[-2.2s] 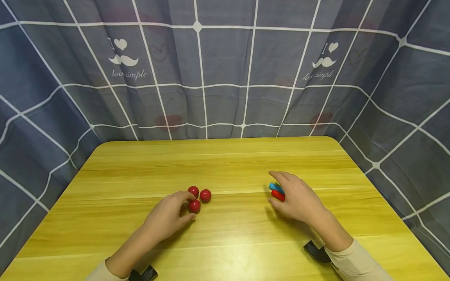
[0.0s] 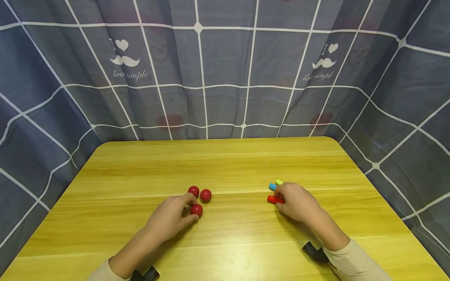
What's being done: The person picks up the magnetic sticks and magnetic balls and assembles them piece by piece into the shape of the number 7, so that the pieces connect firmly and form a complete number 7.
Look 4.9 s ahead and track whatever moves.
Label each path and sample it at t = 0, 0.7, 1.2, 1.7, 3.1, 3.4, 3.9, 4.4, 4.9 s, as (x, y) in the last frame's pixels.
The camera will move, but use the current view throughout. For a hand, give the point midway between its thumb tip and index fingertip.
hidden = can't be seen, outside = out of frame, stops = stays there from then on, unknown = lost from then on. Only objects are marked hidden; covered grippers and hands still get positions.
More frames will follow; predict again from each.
red magnetic stick: (276, 200) (266, 204) (256, 206) (247, 209) (225, 214) (221, 213) (218, 213) stops
right hand: (276, 204) (266, 208) (256, 210) (248, 212) (225, 218) (221, 217) (219, 216) (218, 206) (208, 197)

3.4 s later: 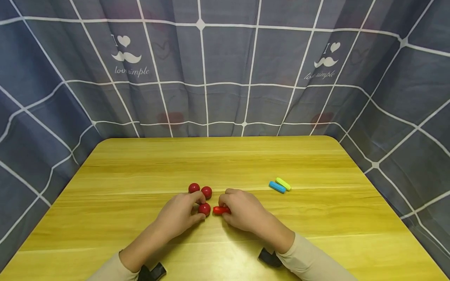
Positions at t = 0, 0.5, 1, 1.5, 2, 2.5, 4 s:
dark red magnetic ball: (206, 192) (206, 192) (206, 192) (206, 192) (206, 192) (213, 191) (238, 201)
right hand: (221, 214) (219, 213) (218, 203) (209, 194) (204, 194) (210, 194) (237, 204)

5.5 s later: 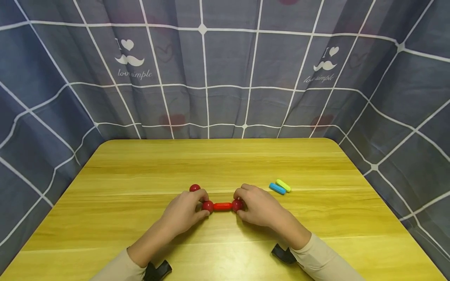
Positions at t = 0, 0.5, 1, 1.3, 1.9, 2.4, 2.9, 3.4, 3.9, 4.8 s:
dark red magnetic ball: (207, 207) (213, 204) stops
blue magnetic stick: (278, 189) (278, 189) (278, 189) (277, 189) (276, 188) (275, 190) (270, 191) (263, 197) (257, 205) (246, 220)
left hand: (206, 212) (212, 208) stops
right hand: (235, 209) (240, 206) (244, 202) (255, 194) (275, 190) (273, 192) (269, 194) (264, 202) (257, 210) (246, 224)

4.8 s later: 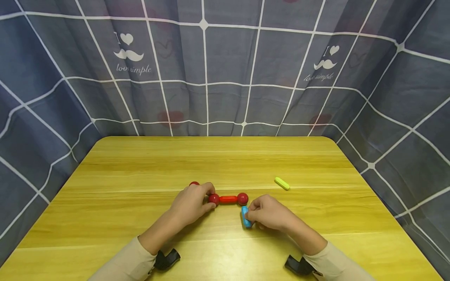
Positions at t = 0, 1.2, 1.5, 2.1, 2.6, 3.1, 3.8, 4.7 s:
yellow-green magnetic stick: (282, 183) (282, 183) (282, 183) (281, 182) (280, 184) (277, 191) (269, 199) (261, 212)
right hand: (246, 221) (245, 216) (258, 206) (280, 184) (280, 186) (276, 193) (270, 203) (264, 218)

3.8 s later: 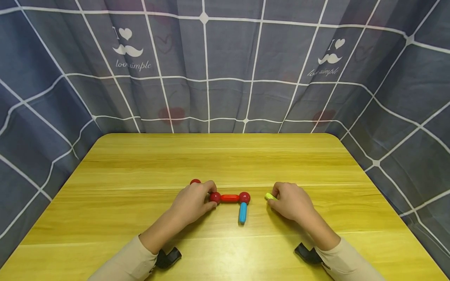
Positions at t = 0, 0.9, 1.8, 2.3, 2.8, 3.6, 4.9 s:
yellow-green magnetic stick: (271, 197) (262, 210) (254, 228) (248, 235) (245, 239) (240, 235) (236, 233)
left hand: (214, 202) (213, 202) (214, 203) (214, 203) (214, 203) (214, 203) (205, 188)
right hand: (271, 201) (265, 216) (256, 234) (251, 242) (248, 246) (243, 237) (250, 221)

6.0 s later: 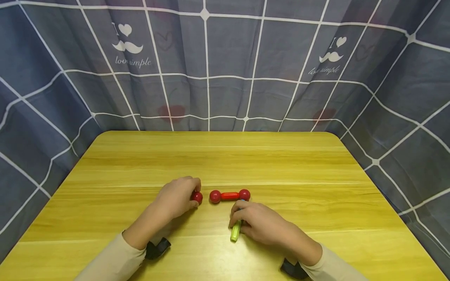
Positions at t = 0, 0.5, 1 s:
dark red magnetic ball: (215, 197) (214, 190) (212, 188)
dark red magnetic ball: (197, 198) (203, 212) (211, 225)
yellow-green magnetic stick: (236, 230) (233, 223) (230, 219)
left hand: (195, 202) (200, 217) (209, 230)
right hand: (231, 232) (228, 225) (227, 220)

